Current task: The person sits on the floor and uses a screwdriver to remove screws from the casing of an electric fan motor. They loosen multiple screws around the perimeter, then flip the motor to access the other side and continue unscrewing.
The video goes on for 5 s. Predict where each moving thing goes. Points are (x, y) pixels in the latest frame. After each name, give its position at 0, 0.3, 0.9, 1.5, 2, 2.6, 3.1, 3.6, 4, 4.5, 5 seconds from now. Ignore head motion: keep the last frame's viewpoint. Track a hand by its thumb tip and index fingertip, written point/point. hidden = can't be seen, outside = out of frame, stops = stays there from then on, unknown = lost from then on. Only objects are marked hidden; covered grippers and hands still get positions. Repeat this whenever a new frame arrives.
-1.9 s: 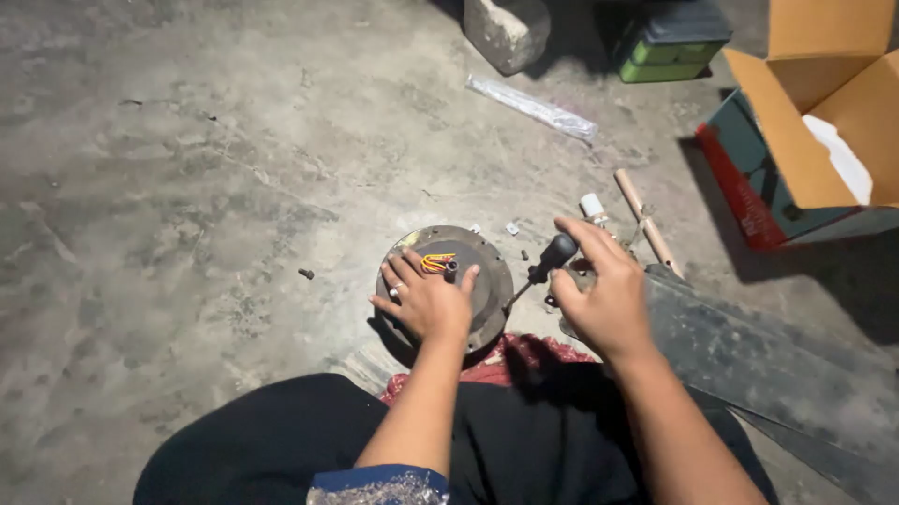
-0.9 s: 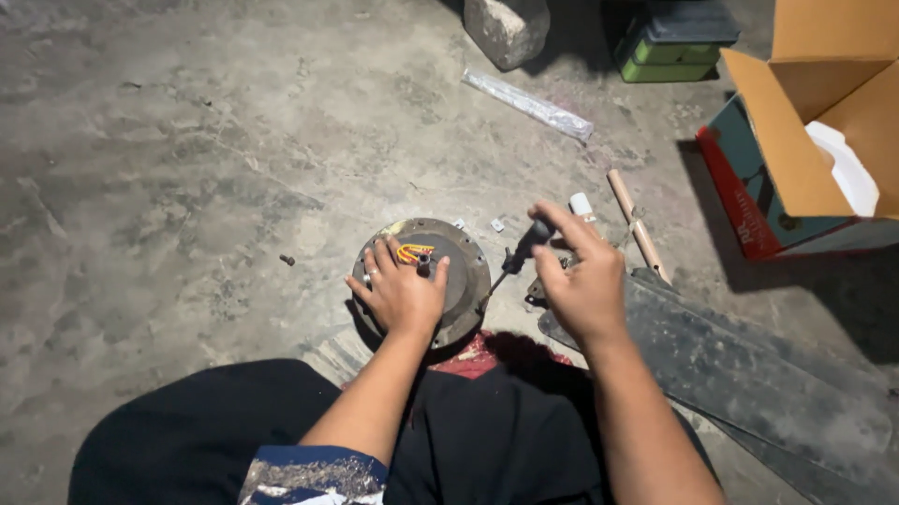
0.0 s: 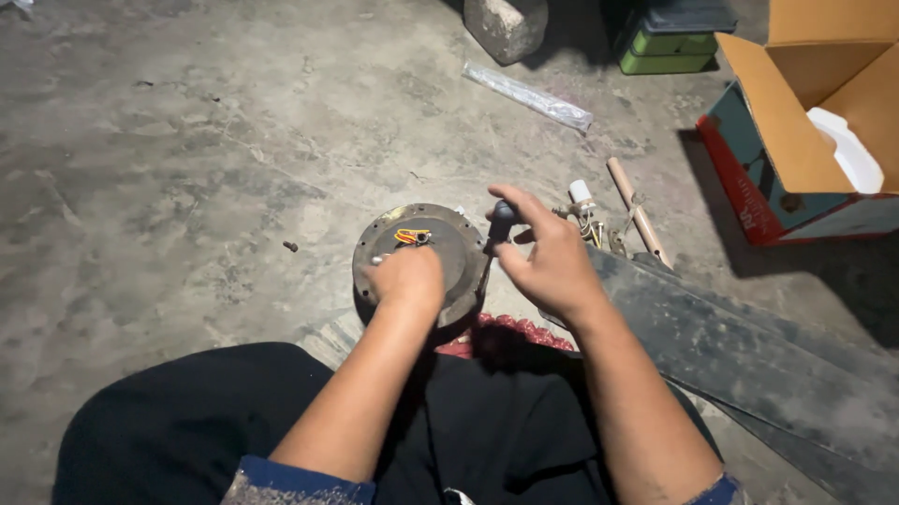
black-handled screwdriver: (494, 238) (498, 236) (553, 224) (564, 229) (568, 250) (563, 245) (527, 213) (510, 220) (508, 229) (506, 232) (513, 234)
left hand: (428, 274)/(421, 271) (474, 304)/(470, 283) (487, 292)/(474, 285) (416, 282)/(405, 278) (479, 294)/(477, 295) (486, 297)/(483, 300) (337, 255)/(339, 262) (289, 249)/(282, 253) (271, 248)/(263, 246) (335, 240)/(321, 217) (446, 250)/(396, 225)
right hand: (501, 245)/(495, 188) (494, 242)/(492, 192) (578, 214)/(562, 175) (586, 210)/(570, 171) (581, 208)/(570, 179) (572, 209)/(565, 177) (524, 208)/(519, 178) (506, 220)/(500, 189) (503, 217)/(498, 186) (503, 209)/(522, 168) (510, 217)/(520, 190)

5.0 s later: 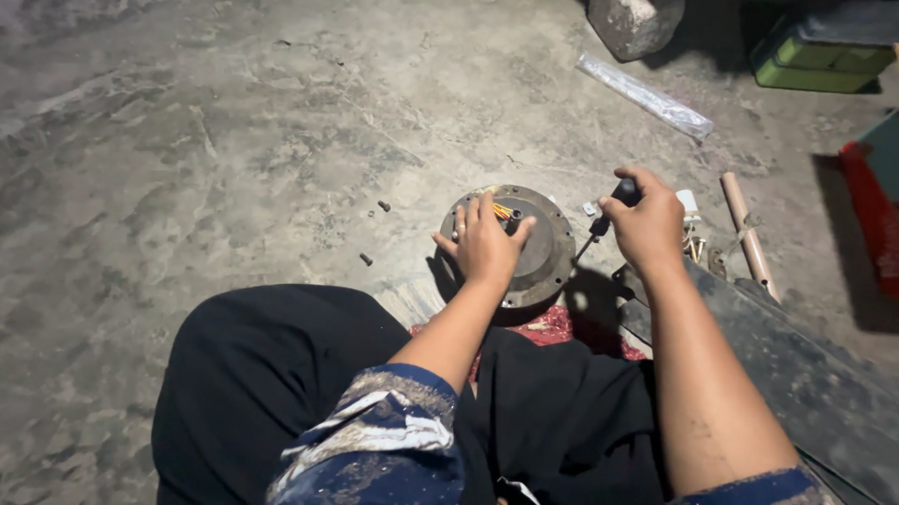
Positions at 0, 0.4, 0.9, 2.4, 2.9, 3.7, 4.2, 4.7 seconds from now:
black-handled screwdriver: (604, 220) (612, 217) (652, 213) (644, 216) (639, 215) (617, 224) (647, 236) (645, 219)
left hand: (531, 226)/(486, 194) (524, 239)/(508, 198) (517, 240)/(512, 215) (525, 230)/(510, 209) (525, 231)/(509, 209) (526, 236)/(511, 214) (519, 235)/(504, 216) (515, 239)/(493, 206)
right hand: (604, 203)/(620, 176) (613, 202)/(629, 172) (669, 187)/(688, 174) (657, 180)/(692, 181) (653, 180)/(691, 177) (645, 189)/(650, 190) (693, 186)/(690, 193) (689, 181)/(684, 170)

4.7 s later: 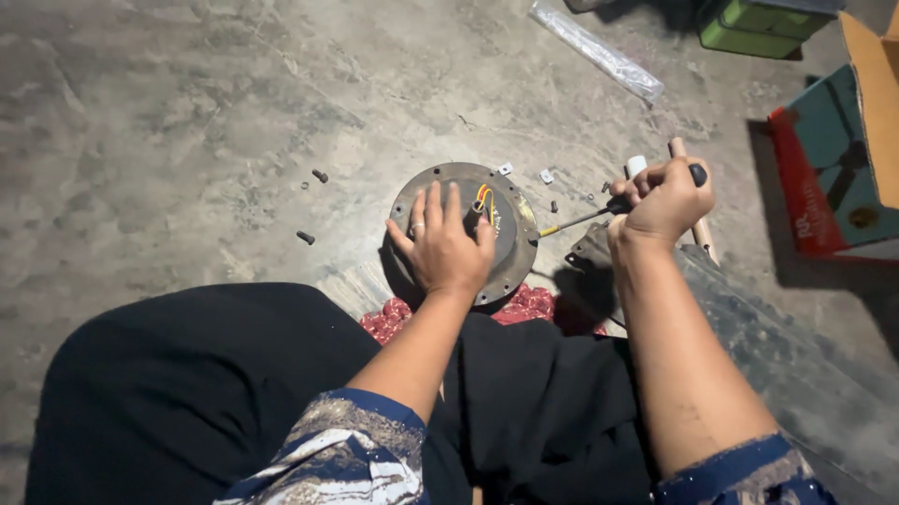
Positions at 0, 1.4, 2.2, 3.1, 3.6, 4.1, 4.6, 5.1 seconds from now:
black-handled screwdriver: (618, 205) (627, 205) (585, 206) (600, 204) (619, 206) (609, 201) (588, 199) (597, 204)
left hand: (477, 225)/(451, 187) (443, 226)/(410, 184) (448, 228)/(424, 183) (451, 231)/(445, 196) (450, 230)/(444, 198) (450, 230)/(443, 198) (451, 230)/(445, 197) (466, 239)/(465, 201)
right hand: (667, 165)/(662, 152) (675, 172)/(681, 173) (604, 166)/(610, 164) (631, 157)/(633, 159) (648, 141)/(650, 151) (655, 140)/(655, 150) (609, 130)/(606, 146) (623, 151)/(622, 159)

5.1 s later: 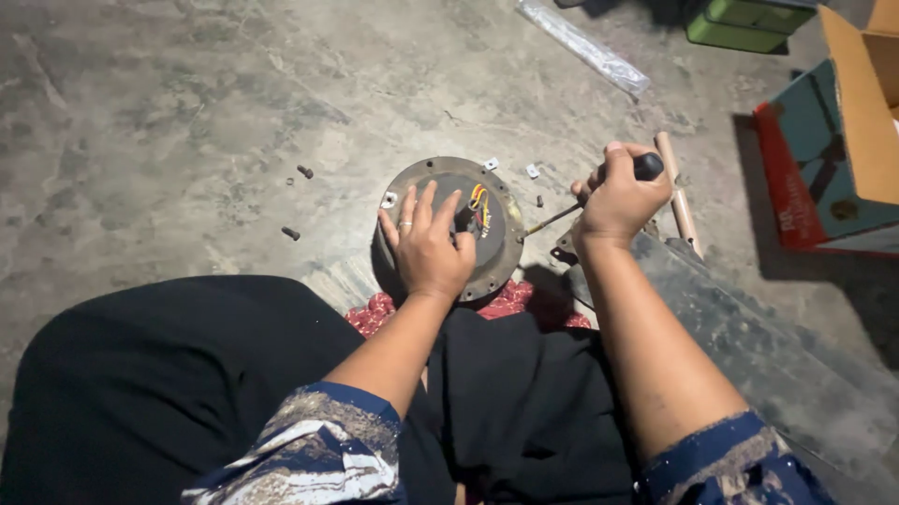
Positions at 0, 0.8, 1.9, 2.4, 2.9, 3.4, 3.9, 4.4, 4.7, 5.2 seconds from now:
black-handled screwdriver: (590, 198) (596, 182) (600, 192) (582, 195) (584, 190) (581, 180) (611, 181) (615, 172) (595, 172) (584, 172)
left hand: (458, 233)/(457, 194) (458, 234)/(461, 198) (456, 236)/(459, 200) (461, 234)/(464, 208) (458, 235)/(463, 213) (458, 235)/(461, 212) (451, 235)/(450, 209) (455, 236)/(442, 205) stops
right hand: (616, 144)/(615, 152) (613, 137)/(617, 130) (634, 130)/(629, 153) (597, 144)/(599, 160) (596, 148)/(603, 161) (584, 137)/(599, 148) (633, 128)/(627, 144) (640, 126)/(656, 107) (676, 109)/(645, 134) (660, 111)/(636, 131)

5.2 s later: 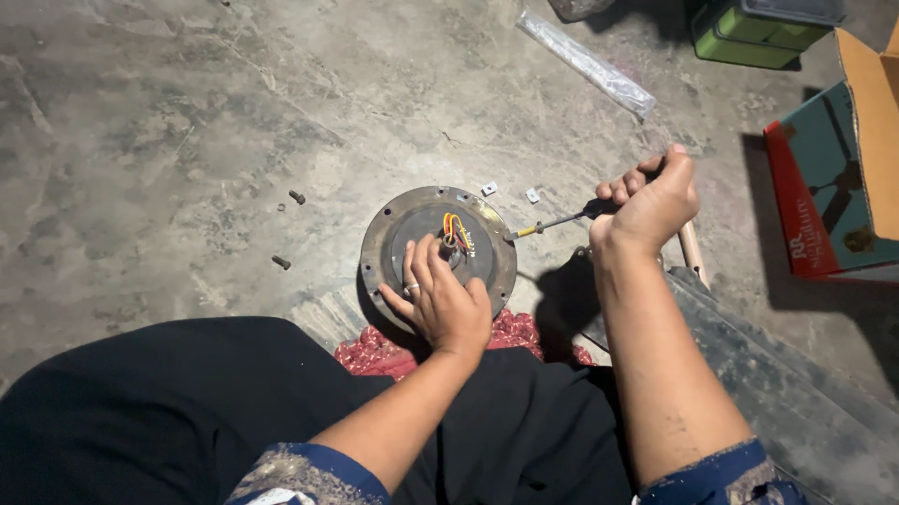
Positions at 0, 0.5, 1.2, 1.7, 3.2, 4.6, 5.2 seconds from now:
black-handled screwdriver: (596, 209) (559, 199) (569, 188) (613, 186) (568, 188) (541, 190) (577, 203)
left hand: (469, 282)/(437, 240) (473, 287)/(439, 242) (478, 284)/(441, 240) (476, 284)/(433, 241) (481, 286)/(431, 245) (497, 301)/(431, 259) (474, 282)/(435, 235)
right hand: (681, 149)/(653, 169) (615, 128)/(593, 154) (605, 134)/(593, 151) (676, 132)/(666, 138) (625, 124)/(616, 145) (583, 153)/(580, 169) (612, 165)/(612, 180)

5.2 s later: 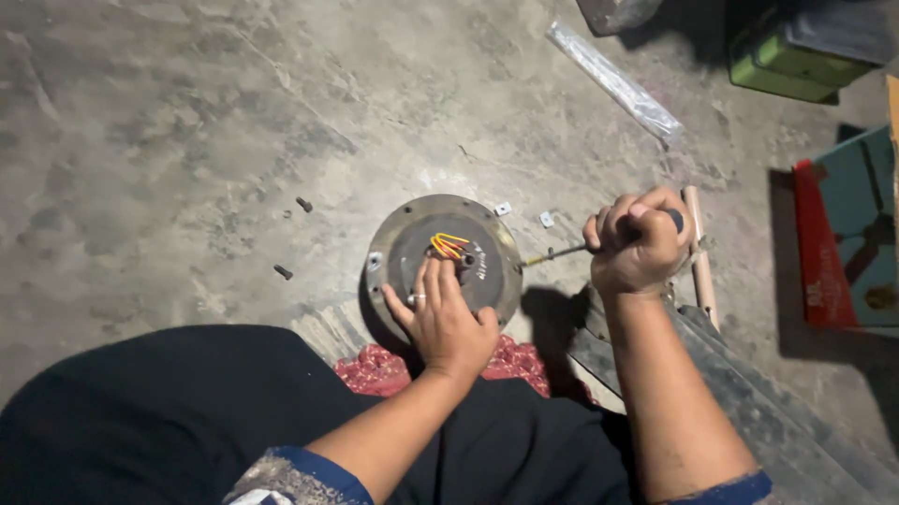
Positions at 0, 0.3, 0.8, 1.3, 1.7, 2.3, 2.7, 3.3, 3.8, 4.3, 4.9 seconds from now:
black-handled screwdriver: (597, 243) (586, 234) (596, 243) (636, 222) (611, 226) (603, 224) (584, 230) (555, 241) (563, 239) (571, 245) (587, 224)
left hand: (482, 308)/(446, 257) (484, 313)/(438, 264) (485, 310)/(438, 263) (487, 311)/(439, 263) (487, 311)/(437, 263) (488, 310)/(437, 264) (488, 310)/(439, 264) (502, 317)/(448, 266) (492, 316)/(448, 265) (483, 307)/(441, 257) (487, 303)/(441, 256)
right hand: (638, 208)/(636, 222) (616, 203)/(617, 212) (614, 253)/(622, 201) (663, 211)/(699, 178) (638, 224)/(666, 182) (628, 221)/(655, 184) (604, 218)/(622, 202) (610, 196)/(601, 222) (596, 207)/(600, 226) (610, 219)/(616, 240) (604, 213)/(627, 204)

